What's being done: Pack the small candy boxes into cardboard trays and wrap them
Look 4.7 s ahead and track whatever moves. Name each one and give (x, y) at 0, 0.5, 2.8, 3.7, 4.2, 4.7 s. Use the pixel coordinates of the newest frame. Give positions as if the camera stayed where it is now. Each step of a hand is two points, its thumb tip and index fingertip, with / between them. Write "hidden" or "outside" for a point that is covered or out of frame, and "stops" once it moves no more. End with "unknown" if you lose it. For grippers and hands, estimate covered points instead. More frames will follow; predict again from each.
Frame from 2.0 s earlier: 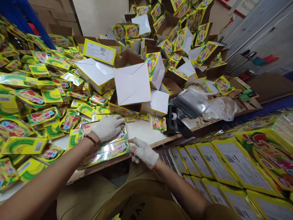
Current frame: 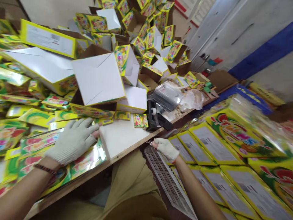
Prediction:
plastic-wrapped tray of candy boxes: (60, 158) (64, 159) hidden (65, 159) stops
right hand: (150, 141)/(157, 148) (101, 141)/(108, 140) (153, 145)/(159, 150) (86, 147)/(93, 150) (78, 153)/(86, 156) (77, 155)/(85, 157)

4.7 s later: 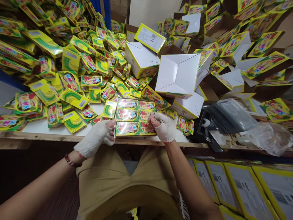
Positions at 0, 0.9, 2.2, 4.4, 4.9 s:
left hand: (118, 125)/(113, 131) (120, 132)/(112, 141) (118, 135)/(123, 139) (119, 114)/(117, 109) unknown
right hand: (151, 118)/(150, 124) (136, 122)/(135, 127) (136, 136)/(137, 144) (215, 143)/(214, 147) (203, 140)/(203, 148)

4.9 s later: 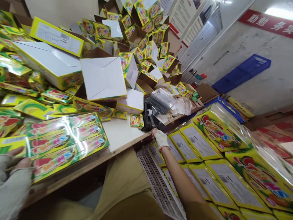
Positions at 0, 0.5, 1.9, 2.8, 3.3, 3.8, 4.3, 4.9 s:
plastic-wrapped tray of candy boxes: (64, 146) (55, 150) (70, 154) (72, 147) (75, 144) (51, 151) (50, 146) (23, 149)
right hand: (151, 130)/(154, 136) (79, 147)/(101, 144) (40, 152)/(55, 142) (71, 123)/(72, 118) (72, 119)/(85, 124) unknown

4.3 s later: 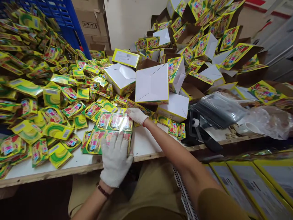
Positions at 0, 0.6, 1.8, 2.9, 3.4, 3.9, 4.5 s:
plastic-wrapped tray of candy boxes: (111, 133) (101, 132) (100, 132) hidden hidden (98, 129) (99, 131)
left hand: (129, 149)/(127, 138) (98, 153)/(103, 151) (98, 152)/(99, 153) unknown
right hand: (126, 110)/(126, 115) (123, 132)/(127, 131) (119, 143)/(113, 141) (160, 136)/(157, 131) (203, 132)/(203, 136) (195, 144)/(196, 147) (112, 147)/(117, 153)

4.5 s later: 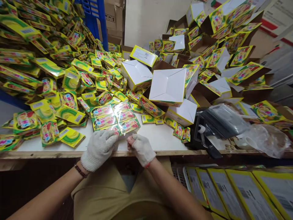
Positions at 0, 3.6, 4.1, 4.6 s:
empty yellow cardboard tray with white bottom: (168, 87) (168, 87) (152, 111) (134, 138)
left hand: (112, 139)/(118, 137) (135, 140)/(135, 136) (136, 135)/(133, 128) (116, 155)/(123, 156)

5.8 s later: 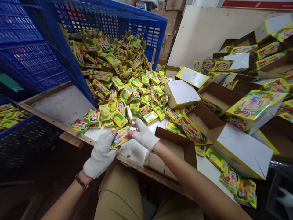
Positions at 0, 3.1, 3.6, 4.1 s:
empty yellow cardboard tray with white bottom: (172, 154) (172, 154) (172, 154) (181, 162)
bunch of small yellow candy boxes: (122, 137) (129, 137) (138, 137) (175, 155)
left hand: (116, 144)/(118, 130) (122, 128)/(126, 125) (120, 130)/(130, 126) (154, 145)/(155, 140)
right hand: (128, 134)/(129, 122) (132, 150)/(131, 128) (136, 140)/(140, 133) (176, 153)/(170, 154)

